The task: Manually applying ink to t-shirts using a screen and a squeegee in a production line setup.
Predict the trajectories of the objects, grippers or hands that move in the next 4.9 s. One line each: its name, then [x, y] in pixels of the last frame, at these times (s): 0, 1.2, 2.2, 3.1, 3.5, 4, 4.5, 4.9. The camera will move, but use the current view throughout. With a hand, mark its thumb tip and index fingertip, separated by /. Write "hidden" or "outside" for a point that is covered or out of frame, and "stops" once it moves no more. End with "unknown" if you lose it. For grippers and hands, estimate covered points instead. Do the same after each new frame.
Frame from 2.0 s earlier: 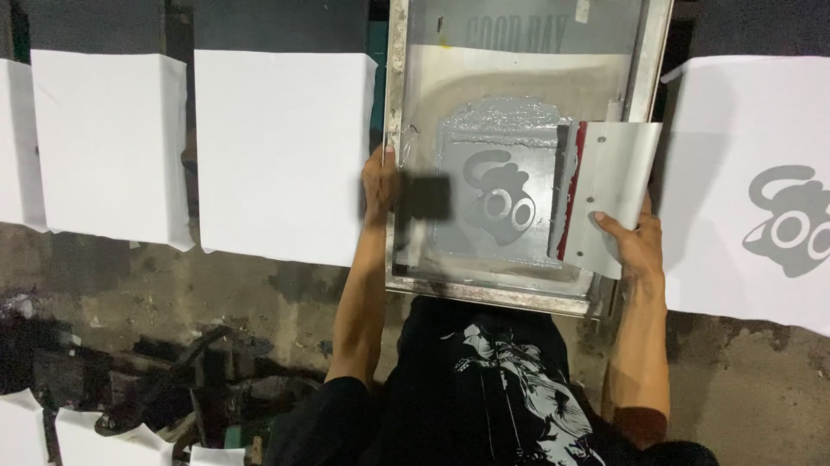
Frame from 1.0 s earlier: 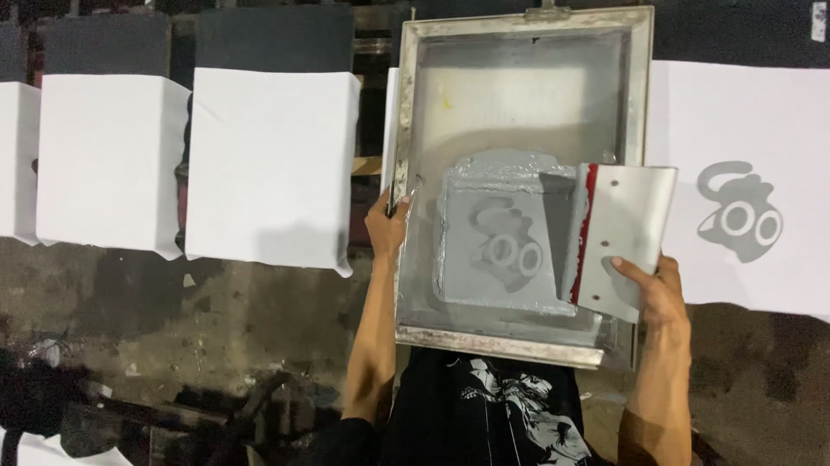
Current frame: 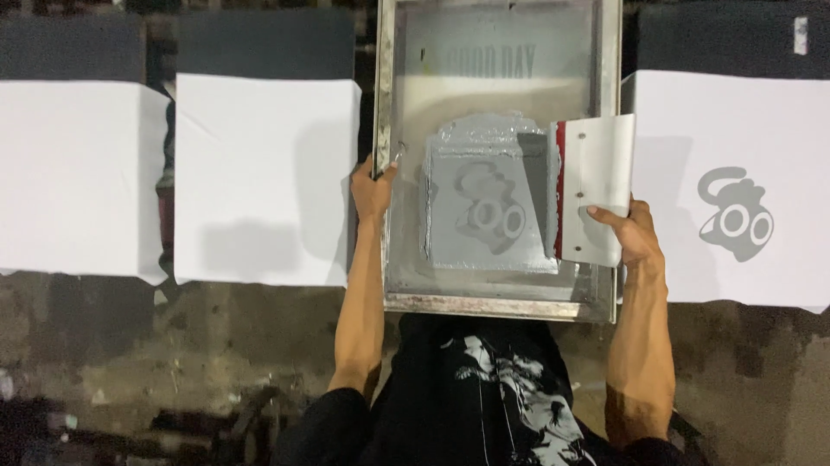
aluminium squeegee with red blade: [593, 190] [489, 188] [490, 160] [488, 188] [487, 162] [487, 255] [489, 139] [486, 172]
left hand: [394, 165]/[372, 157] [447, 201]/[448, 200] [440, 168]/[446, 166] [446, 195]/[446, 191] [432, 168]/[441, 166] [444, 256]/[450, 253] [441, 144]/[447, 144] [431, 174]/[439, 177]
right hand: [580, 210]/[593, 205] [523, 188]/[533, 196] [532, 165]/[523, 163] [528, 202]/[532, 198] [521, 173]/[527, 168] [520, 265]/[522, 258] [515, 152]/[529, 143] [522, 180]/[520, 170]

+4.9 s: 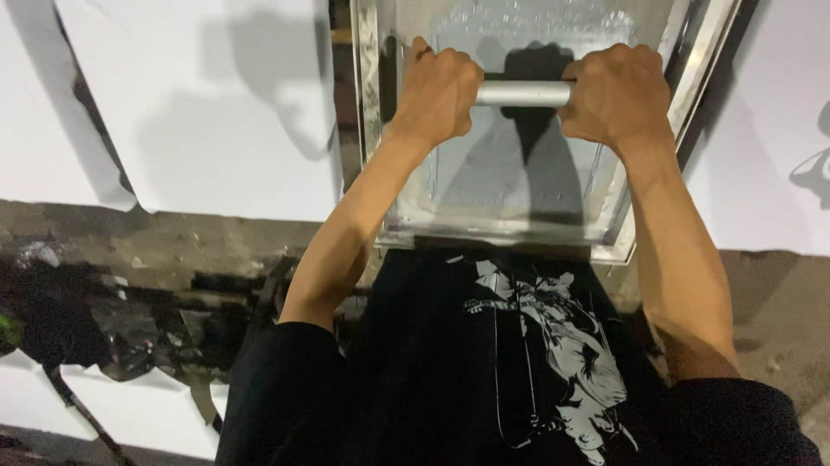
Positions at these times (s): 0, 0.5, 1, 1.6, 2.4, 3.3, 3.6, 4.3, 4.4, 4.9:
metal-framed printing screen: [529, 45] [529, 45] [529, 45] [529, 45] [538, 79] [525, 91] [510, 55] outside outside outside
aluminium squeegee with red blade: [523, 95] [504, 212] [530, 51] [523, 94] [653, 178] [659, 204] [652, 160] [635, 67] [602, 23] outside
left hand: [443, 95]/[455, 104] [455, 218]/[457, 214] [450, 54]/[463, 63] [459, 92]/[481, 36] [367, 132]/[363, 114] [351, 137]/[326, 111] [335, 110]/[308, 82] outside [327, 3]/[333, 5] outside
right hand: [572, 109]/[571, 88] [546, 230]/[546, 213] [590, 68]/[589, 50] [572, 133]/[583, 105] [635, 210]/[675, 193] [626, 232]/[649, 209] [624, 189]/[646, 167] [615, 107]/[664, 58] [614, 91]/[641, 57] outside

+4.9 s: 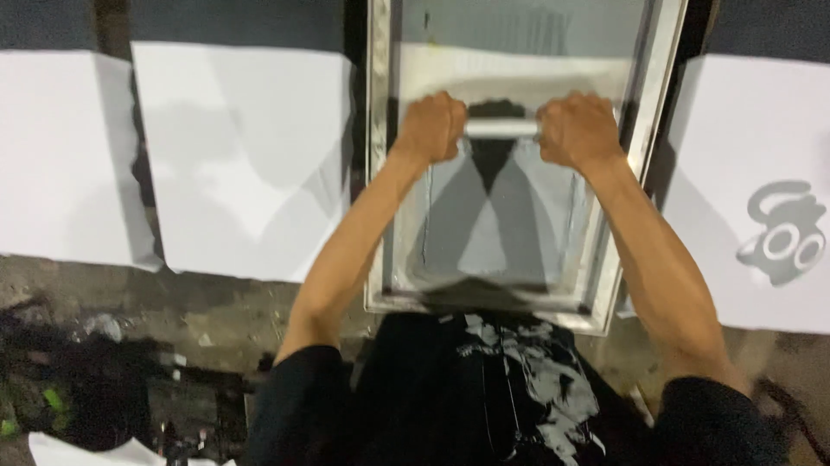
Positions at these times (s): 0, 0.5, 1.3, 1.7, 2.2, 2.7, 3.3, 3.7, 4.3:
aluminium squeegee with red blade: [501, 128] [492, 273] [497, 165] [488, 269] [500, 139] [488, 213] [490, 260] [495, 140] [543, 203]
left hand: [448, 145]/[450, 120] [447, 270]/[450, 271] [437, 166]/[442, 168] [440, 271]/[439, 272] [445, 148]/[449, 139] [433, 218]/[436, 216] [440, 260]/[440, 255] [433, 145]/[440, 146] [471, 206]/[457, 150]
right hand: [547, 146]/[549, 134] [532, 283]/[525, 266] [542, 169]/[535, 167] [525, 280]/[524, 271] [541, 153]/[546, 151] [526, 230]/[524, 216] [534, 281]/[538, 273] [555, 150]/[551, 155] [558, 246]/[573, 230]

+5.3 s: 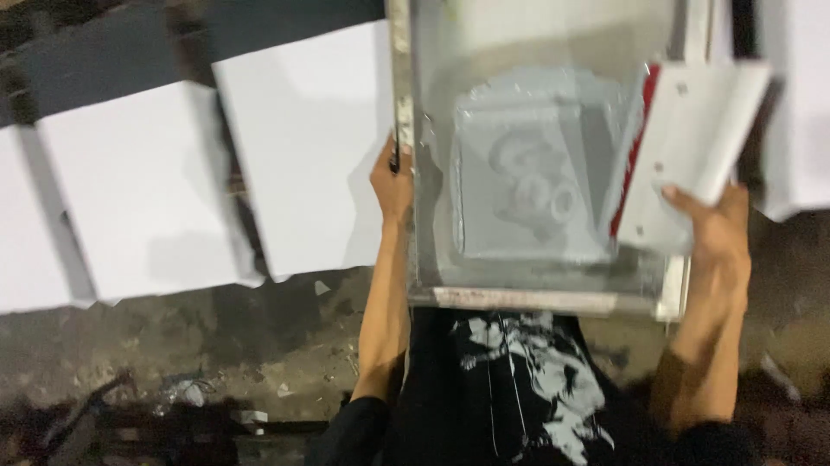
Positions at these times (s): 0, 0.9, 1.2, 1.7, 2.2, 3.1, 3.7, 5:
metal-framed printing screen: [547, 116] [576, 136] [572, 118] [590, 93] [587, 104] [561, 94] stops
aluminium squeegee with red blade: [685, 155] [735, 153] [733, 134] [745, 111] [646, 57] [557, 226] [560, 60] [560, 91]
left hand: [406, 144]/[392, 131] [459, 151]/[448, 138] [459, 139]/[446, 130] [464, 138]/[467, 130] [448, 121]/[446, 133] [509, 228]/[516, 224] [513, 81]/[508, 69] [510, 106]/[508, 102]
right hand: [659, 190]/[681, 160] [720, 187]/[754, 164] [716, 171]/[758, 143] [721, 143]/[752, 119] [657, 101]/[691, 100] [606, 237]/[594, 221] [611, 58]/[615, 58] [601, 102]/[619, 94]

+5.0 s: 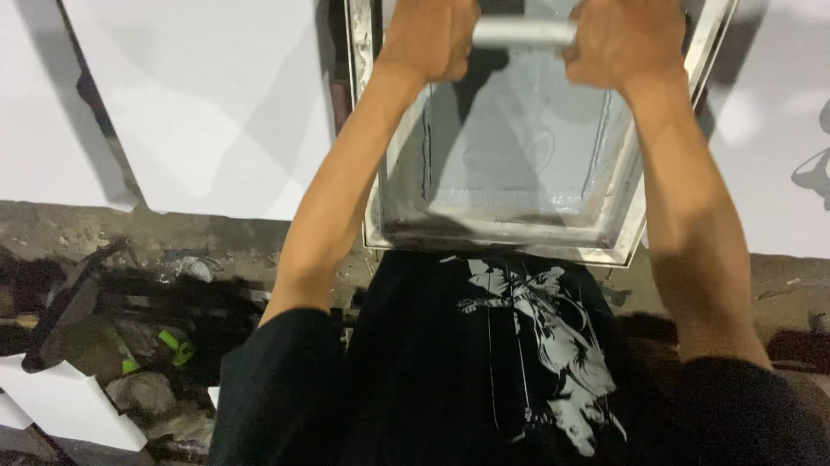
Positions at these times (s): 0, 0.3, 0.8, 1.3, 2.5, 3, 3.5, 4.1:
metal-framed printing screen: [521, 52] [521, 52] [521, 52] [521, 52] [521, 52] [521, 52] [550, 67] [620, 117]
aluminium squeegee with red blade: [523, 34] [515, 114] [510, 225] [523, 37] [524, 50] [519, 59] [696, 155] [781, 169]
left hand: [455, 45]/[453, 40] [447, 119]/[452, 116] [454, 228]/[455, 221] [453, 46]/[447, 45] [443, 64]/[454, 66] [457, 80]/[467, 66] [375, 99]/[357, 78] [425, 146]/[413, 124]
right hand: [569, 57]/[590, 48] [574, 123]/[573, 123] [557, 234]/[565, 230] [572, 58]/[599, 59] [600, 70]/[596, 77] [591, 81]/[587, 80] [675, 194]/[753, 142] [778, 224]/outside

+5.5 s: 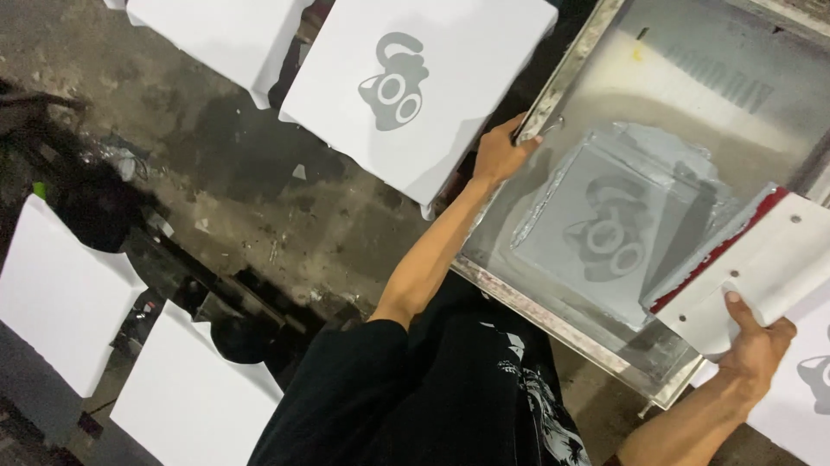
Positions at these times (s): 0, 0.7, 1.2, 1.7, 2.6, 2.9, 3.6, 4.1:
metal-framed printing screen: [655, 175] [658, 154] [678, 154] [659, 156] stops
aluminium squeegee with red blade: [737, 272] [745, 242] [721, 132] [696, 121] [663, 174] [672, 134] [594, 249] [685, 142]
left hand: [542, 135]/[526, 110] [560, 101]/[547, 81] [581, 69]/[564, 63] [632, 102]/[641, 101] [614, 147]/[615, 149] [609, 116]/[621, 116] [551, 229]/[554, 227] [625, 117]/[633, 121]
right hand: [733, 293]/[774, 313] [728, 254]/[764, 280] [740, 163]/[756, 149] [724, 158]/[737, 158] [700, 206]/[697, 204] [697, 169]/[712, 176] [622, 275]/[627, 265] [724, 178]/[722, 180]

